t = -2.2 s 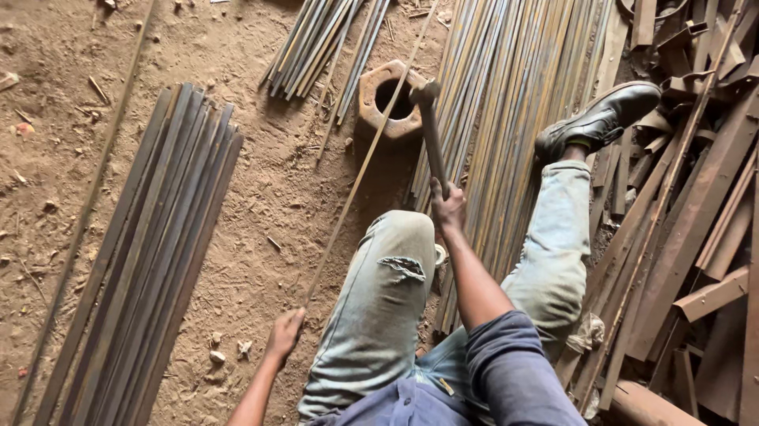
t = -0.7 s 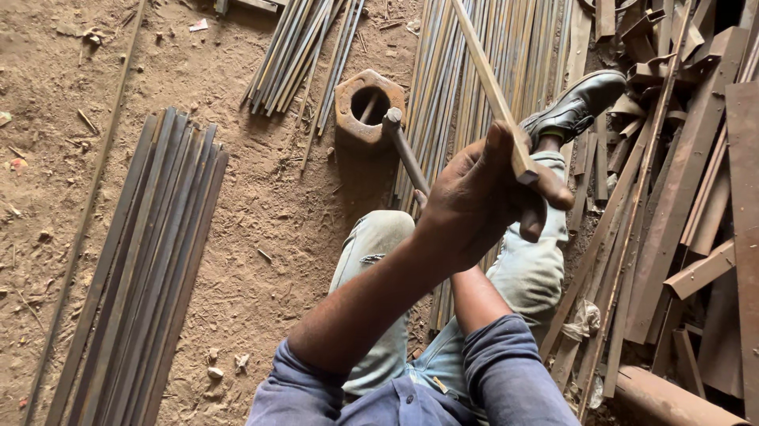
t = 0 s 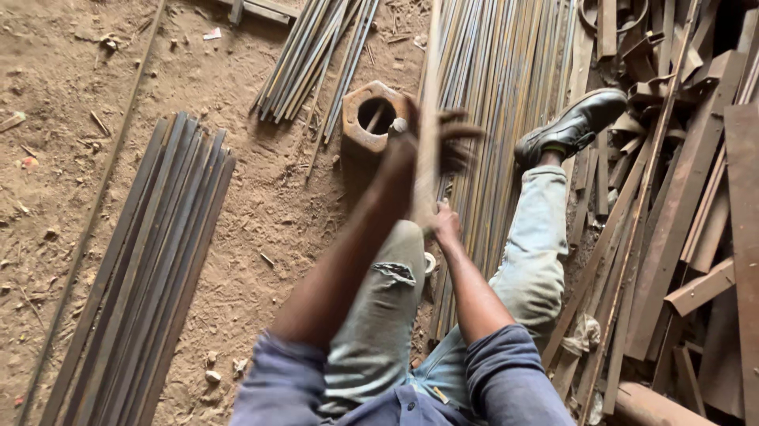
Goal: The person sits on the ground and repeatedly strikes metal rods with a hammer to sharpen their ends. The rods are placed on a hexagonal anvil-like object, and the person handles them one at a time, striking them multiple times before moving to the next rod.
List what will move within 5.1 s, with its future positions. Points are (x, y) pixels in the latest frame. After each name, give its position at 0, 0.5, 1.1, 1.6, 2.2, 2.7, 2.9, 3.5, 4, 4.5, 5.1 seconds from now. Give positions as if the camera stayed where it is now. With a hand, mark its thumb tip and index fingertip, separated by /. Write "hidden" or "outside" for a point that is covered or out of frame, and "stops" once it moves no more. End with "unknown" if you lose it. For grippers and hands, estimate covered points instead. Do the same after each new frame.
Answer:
long-handled hammer: (407, 140) (410, 160) (422, 158) (427, 81) (423, 158) (421, 161) (422, 160) (415, 147) (422, 142) (418, 149) (423, 161)
thin square metal rod: (432, 89) (353, 152) (346, 190) (307, 266) (359, 141) (365, 122) (372, 101) (530, 41) (544, 38) (550, 45) (433, 87)
left hand: (420, 117)/(456, 135) (310, 270)/(314, 268) (328, 232)/(329, 240) (294, 286)/(294, 309) (340, 193)/(339, 190) (339, 226)/(343, 233) (349, 207)/(356, 214) (573, 180)/(608, 150) (562, 129)/(596, 155) (574, 113)/(611, 175) (419, 161)/(432, 196)
right hand: (423, 199)/(431, 205) (421, 199)/(427, 212) (434, 190)/(432, 211) (433, 138)/(426, 147) (437, 194)/(441, 207) (436, 193)/(443, 199) (436, 193)/(442, 199) (434, 195)/(435, 199) (433, 196)/(436, 200) (432, 191)/(436, 196) (426, 190)/(432, 198)

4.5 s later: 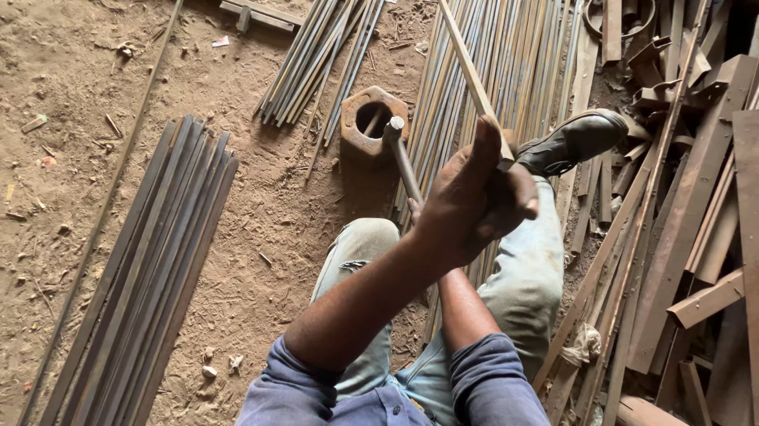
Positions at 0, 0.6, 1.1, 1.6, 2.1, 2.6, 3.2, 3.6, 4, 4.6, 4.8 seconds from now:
long-handled hammer: (404, 166) (409, 177) (410, 165) (414, 160) (397, 167) (409, 166) (403, 168) (399, 230) (391, 278) (390, 268) (390, 270)
thin square metal rod: (468, 69) (399, 106) (366, 132) (353, 157) (332, 219) (249, 304) (232, 284) stops
thin square metal rod: hidden hidden hidden hidden hidden hidden hidden hidden hidden (458, 201) (455, 182)
left hand: (474, 127)/(512, 183) (374, 172)/(388, 205) (327, 261)/(325, 277) (278, 351)/(280, 355) (319, 243)/(311, 242) (221, 342)/(226, 334) (228, 365)/(221, 363) (270, 248)/(268, 257) (462, 209)/(452, 202) (445, 297)/(435, 288) (447, 289)/(438, 284)
right hand: (416, 206)/(422, 211) (411, 205)/(418, 212) (418, 200)/(424, 213) (424, 193)/(433, 208) (408, 196)/(419, 213) (418, 193)/(425, 209) (410, 190)/(418, 212) (408, 264)/(406, 278) (386, 281)/(391, 299) (396, 282)/(394, 293) (399, 277)/(396, 285)

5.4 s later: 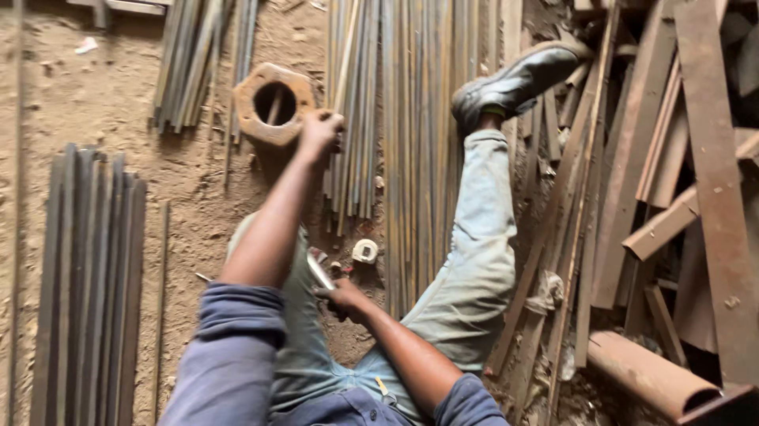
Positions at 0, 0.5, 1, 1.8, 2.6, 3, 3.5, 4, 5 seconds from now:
long-handled hammer: (320, 275) (296, 256) (273, 237) (281, 239) hidden hidden (353, 165) (307, 118) (337, 146)
thin square metal rod: (346, 57) (272, 92) (276, 73) (280, 80) (297, 24) (292, 31) (267, 137) (273, 133) (276, 159)
left hand: (338, 120)/(339, 124) (251, 179)/(255, 190) (261, 181)/(269, 193) (268, 194)/(273, 203) (307, 63)/(349, 78) (312, 93)/(348, 87) (260, 194)/(267, 204) (268, 189)/(271, 198) (253, 312)/(257, 314)
right hand: (316, 293)/(324, 299) (328, 292)/(328, 299) (326, 292)/(325, 295) (329, 297)/(330, 295) (324, 312)/(318, 290) (325, 300)/(322, 286) (353, 237)/(364, 233) (331, 173)/(334, 164) (359, 206)/(363, 185)

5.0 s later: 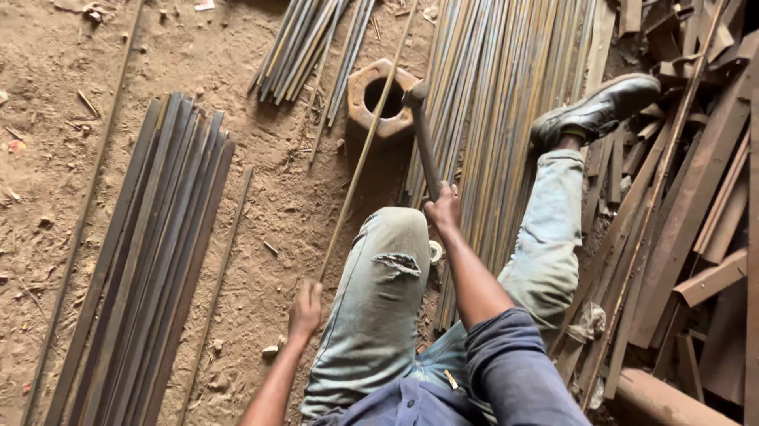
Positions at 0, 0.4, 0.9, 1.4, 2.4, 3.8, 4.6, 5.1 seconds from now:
long-handled hammer: (425, 142) (412, 154) (406, 147) (395, 118) (424, 154) (425, 136) (429, 147) (425, 152)
thin square metal rod: (368, 142) (411, 99) (521, 68) (451, 58) (374, 127) (356, 143) outside (440, 75)
left hand: (317, 281)/(318, 285) (379, 210)/(394, 223) (514, 105)/(543, 134) (435, 116)/(464, 118) (361, 156)/(364, 164) (303, 264)/(304, 268) outside (409, 125)/(398, 87)
right hand: (432, 202)/(440, 184) (422, 209)/(433, 198) (420, 208)/(430, 199) (421, 209)/(432, 200) (428, 215)/(433, 207) (443, 188)/(445, 184) (439, 203)/(449, 193) (435, 205)/(446, 193)

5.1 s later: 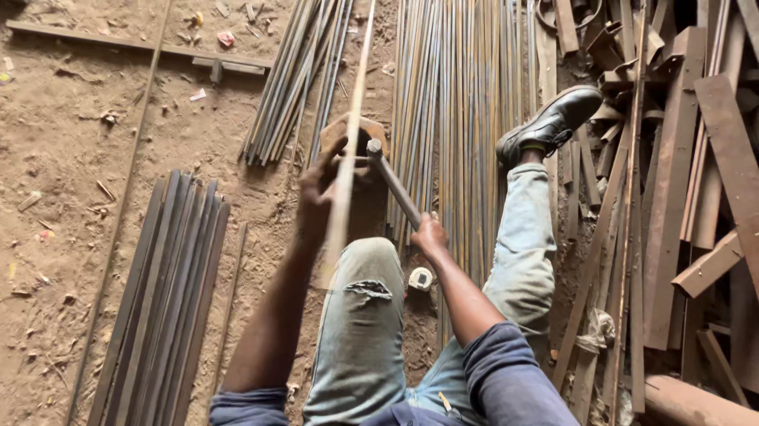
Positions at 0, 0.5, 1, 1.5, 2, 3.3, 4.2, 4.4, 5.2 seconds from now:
long-handled hammer: (396, 186) (359, 168) (347, 173) (374, 176) (388, 183) (375, 140) (383, 187) (381, 191) (372, 164)
thin square metal rod: (356, 112) (398, 112) (388, 107) (360, 96) (337, 149) (334, 180) (323, 195) (327, 179) (364, 110)
left hand: (336, 154)/(327, 128) (402, 168)/(443, 157) (388, 137)/(429, 157) (368, 134)/(407, 157) (325, 231)/(330, 245) (299, 293)/(302, 301) (307, 258)/(306, 257) (320, 223)/(323, 218) (360, 166)/(384, 152)
right hand: (414, 233)/(422, 221) (407, 171)/(437, 161) (399, 160)/(413, 155) (401, 209)/(408, 194) (412, 233)/(417, 221) (388, 179)/(392, 194) (400, 218)/(408, 231) (396, 218)/(409, 226) (401, 221)/(407, 233)

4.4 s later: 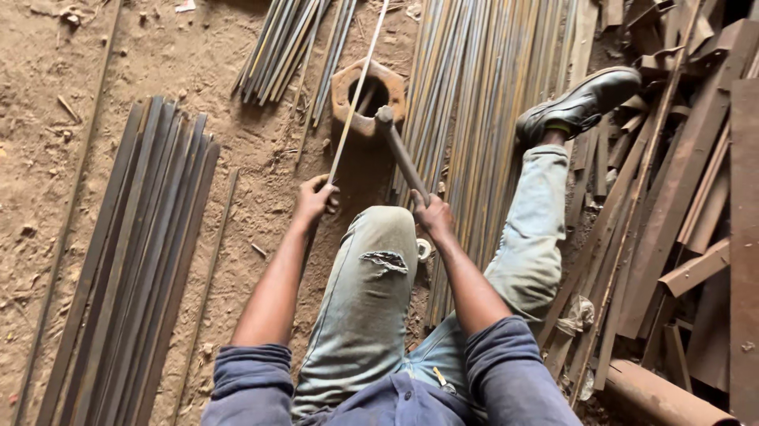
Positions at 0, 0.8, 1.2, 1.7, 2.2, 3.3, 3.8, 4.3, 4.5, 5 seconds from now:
long-handled hammer: (402, 157) (398, 127) (406, 150) (407, 155) (403, 151) (406, 129) (410, 138) (415, 132) (410, 136) (413, 123)
thin square metal rod: (345, 136) (435, 76) (523, 76) (528, 81) (474, 80) (362, 143) (436, 108) (515, 88) (510, 89) (435, 86)
left hand: (332, 185)/(335, 178) (420, 146)/(444, 130) (524, 145)/(574, 156) (523, 131)/(570, 164) (462, 157)/(503, 172) (331, 243)/(335, 254) (422, 169)/(448, 171) (503, 104)/(536, 129) (501, 104)/(531, 129) (418, 148)/(442, 152)
right hand: (414, 190)/(424, 199) (421, 195)/(423, 207) (425, 197)/(426, 211) (434, 191)/(433, 206) (422, 188)/(421, 208) (417, 167)/(421, 182) (423, 163)/(436, 166) (473, 135)/(492, 147) (452, 139)/(469, 152) (428, 189)/(427, 203)

